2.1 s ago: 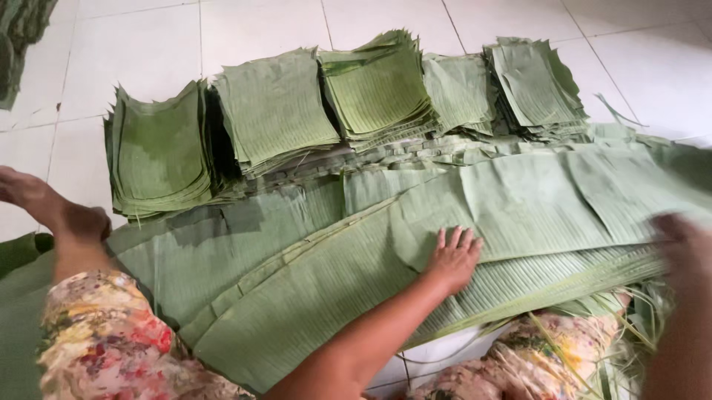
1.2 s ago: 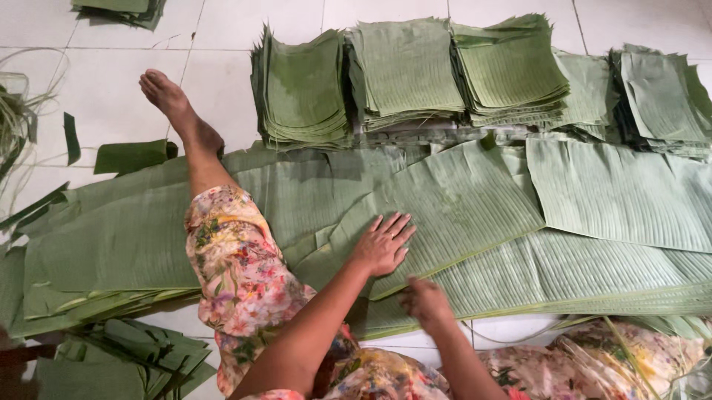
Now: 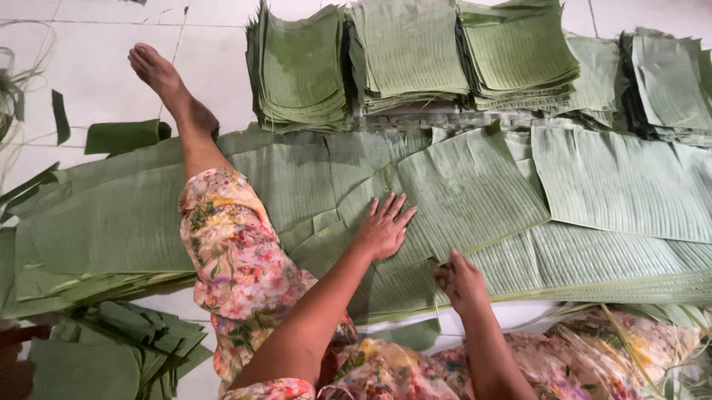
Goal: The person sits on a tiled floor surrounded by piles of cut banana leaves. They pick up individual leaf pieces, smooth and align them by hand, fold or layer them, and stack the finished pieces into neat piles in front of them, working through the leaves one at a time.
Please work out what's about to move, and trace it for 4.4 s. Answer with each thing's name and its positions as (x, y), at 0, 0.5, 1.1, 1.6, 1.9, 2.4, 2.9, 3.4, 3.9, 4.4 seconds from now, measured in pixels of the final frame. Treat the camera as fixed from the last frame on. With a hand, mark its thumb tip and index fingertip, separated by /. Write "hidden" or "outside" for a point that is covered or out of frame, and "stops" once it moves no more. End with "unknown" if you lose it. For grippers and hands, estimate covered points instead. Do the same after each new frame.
long banana leaf: (467, 200) (564, 173) (564, 173) (564, 173) (564, 173) (568, 196) (508, 197) (507, 195) (452, 197) (447, 204)
narrow banana leaf strip: hidden hidden hidden hidden (432, 190) (433, 194) (227, 181) hidden hidden hidden
left hand: (402, 229)/(411, 207) (378, 179)/(381, 165) (404, 225)/(403, 200) (414, 233)/(418, 214) (419, 233)/(424, 220) (427, 242)/(434, 213) (243, 189)/(233, 198) (138, 33)/(118, 25) (352, 233)/(351, 204) (380, 221)/(383, 195)
right hand: (464, 262)/(455, 265) (434, 301)/(431, 301) (449, 327)/(439, 315) (458, 219)/(456, 227) (481, 226)/(482, 231) (463, 274)/(453, 281) (402, 299)/(395, 294) (406, 270)/(394, 269) (364, 293)/(355, 308) (490, 337)/(496, 333)

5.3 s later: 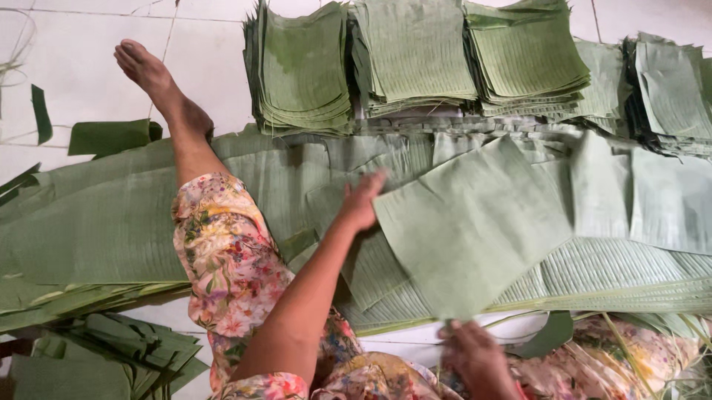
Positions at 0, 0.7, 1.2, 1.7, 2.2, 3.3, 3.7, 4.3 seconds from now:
long banana leaf: (473, 228) (403, 211) (398, 211) (492, 224) (383, 228) hidden hidden hidden
banana leaf offcut: hidden hidden hidden hidden (468, 196) (483, 218) (427, 232) (71, 343)
rounded banana leaf section: hidden (617, 185) (617, 185) (617, 185) (617, 185) (586, 206) (526, 218) (526, 218)
left hand: (384, 196)/(384, 171) (387, 220)/(392, 198) (396, 232)/(403, 220) (413, 242)/(413, 208) (406, 224)/(406, 199) (428, 249)/(421, 214) (401, 202)/(401, 202) (130, 14)/(105, 12)
right hand: (452, 318)/(443, 328) (491, 330)/(483, 324) (452, 242)/(449, 249) (498, 307)/(491, 307) (402, 316)/(397, 316) (475, 279)/(471, 280) (436, 318)/(429, 316) (455, 299)/(445, 302)

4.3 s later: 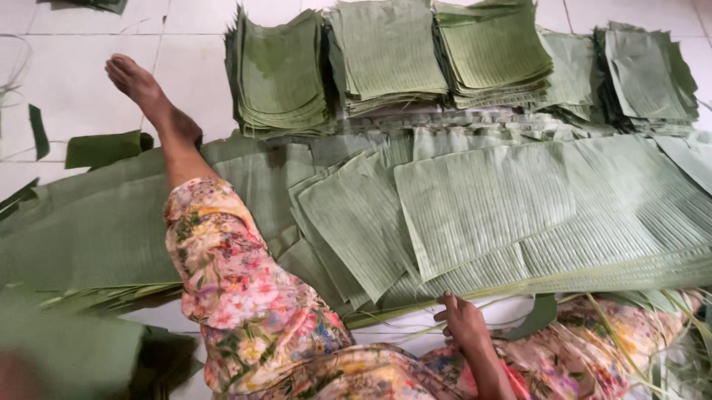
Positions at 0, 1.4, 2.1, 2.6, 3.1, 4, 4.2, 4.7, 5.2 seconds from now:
bundle of cut banana leaf pieces: (350, 228) (376, 219) (358, 230) (360, 234) (361, 232) (378, 231) (399, 226) (431, 276) (412, 236)
rounded banana leaf section: (484, 206) (397, 202) (432, 198) hidden hidden hidden hidden hidden hidden
left hand: (118, 31)/(94, 31) (391, 225)/(392, 199) (411, 238)/(415, 216) (399, 212)/(396, 186) (394, 222)/(394, 197) (352, 249)/(357, 250) (369, 249)/(367, 239) (378, 248)/(372, 225) (368, 254)/(365, 248)
right hand: (448, 292)/(439, 296) (490, 315)/(482, 315) (457, 252)/(453, 257) (416, 314)/(414, 320) (531, 328)/(534, 330) (415, 238)/(404, 244) (423, 248)/(417, 248) (442, 254)/(432, 239) (431, 265)/(425, 260)

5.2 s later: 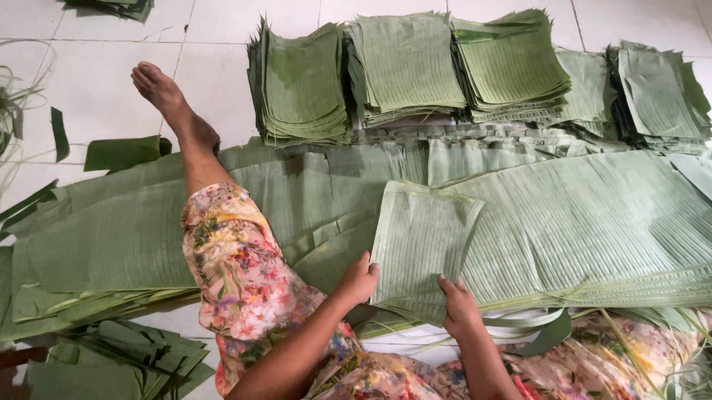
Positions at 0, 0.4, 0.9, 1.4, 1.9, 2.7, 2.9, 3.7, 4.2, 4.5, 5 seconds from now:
bundle of cut banana leaf pieces: (423, 247) (442, 249) (330, 62) (298, 88) (299, 80) stops
long banana leaf: (534, 228) (534, 228) (534, 228) (534, 228) (534, 228) (538, 189) (529, 181) (536, 180) (562, 173) (535, 193) (553, 174)
left hand: (377, 263)/(374, 257) (384, 272)/(387, 257) (278, 124)/(263, 109) (266, 128)/(255, 117) (306, 146)/(306, 130) (367, 231)/(368, 209) (399, 261)/(402, 239) (391, 237)/(394, 223) (382, 219)/(383, 206) (403, 235)/(405, 217) (409, 250)/(415, 234)
right hand: (441, 276)/(435, 270) (444, 280)/(441, 275) (449, 293)/(441, 286) (434, 328)/(427, 334) (437, 318)/(429, 323) (507, 255)/(505, 260) (480, 260)/(476, 264) (457, 272)/(450, 271) (472, 300)/(462, 306) (405, 285)/(406, 292) (467, 278)/(462, 280)

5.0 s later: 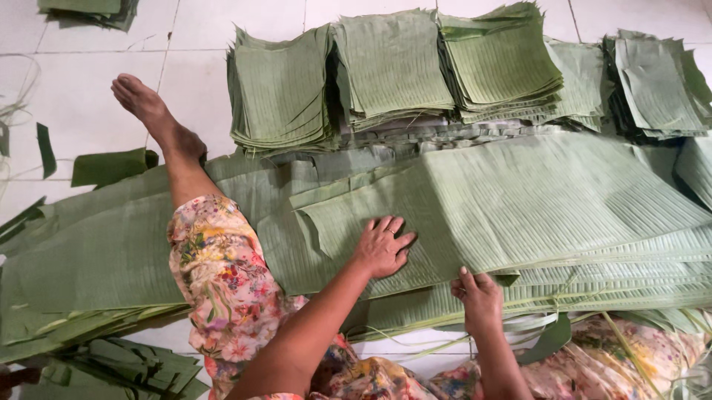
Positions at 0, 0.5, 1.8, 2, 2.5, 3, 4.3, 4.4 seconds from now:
long banana leaf: (523, 211) (547, 242) (492, 218) (514, 249) (435, 219) (417, 215) hidden hidden
banana leaf section: hidden hidden hidden hidden (600, 184) (600, 184) (494, 231) (500, 223)
left hand: (405, 254)/(411, 237) (402, 255)/(403, 224) (405, 256)/(399, 233) (411, 260)/(411, 224) (372, 212)/(362, 189) (407, 254)/(415, 233) (354, 177)/(337, 156) (351, 170)/(335, 150)
right hand: (466, 280)/(461, 282) (521, 336)/(515, 321) (472, 314)/(474, 313) (514, 346)/(507, 343) (411, 306)/(412, 312) (454, 259)/(449, 259) (428, 324)/(425, 322) (420, 310)/(423, 318)

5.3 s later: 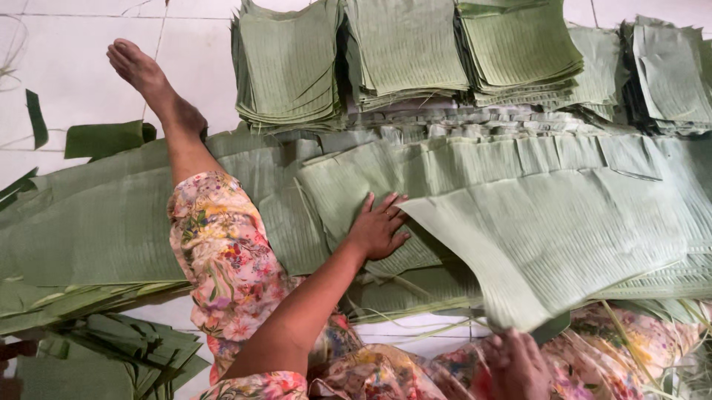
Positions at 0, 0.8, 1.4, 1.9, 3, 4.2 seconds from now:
banana leaf section: (545, 239) (441, 198) (463, 195) (529, 258) (406, 206) (376, 216)
right hand: (505, 324)/(500, 328) (392, 277)/(387, 287) (472, 248)/(468, 251) (529, 323)/(520, 322) (458, 244)/(454, 245) (408, 290)/(406, 291)

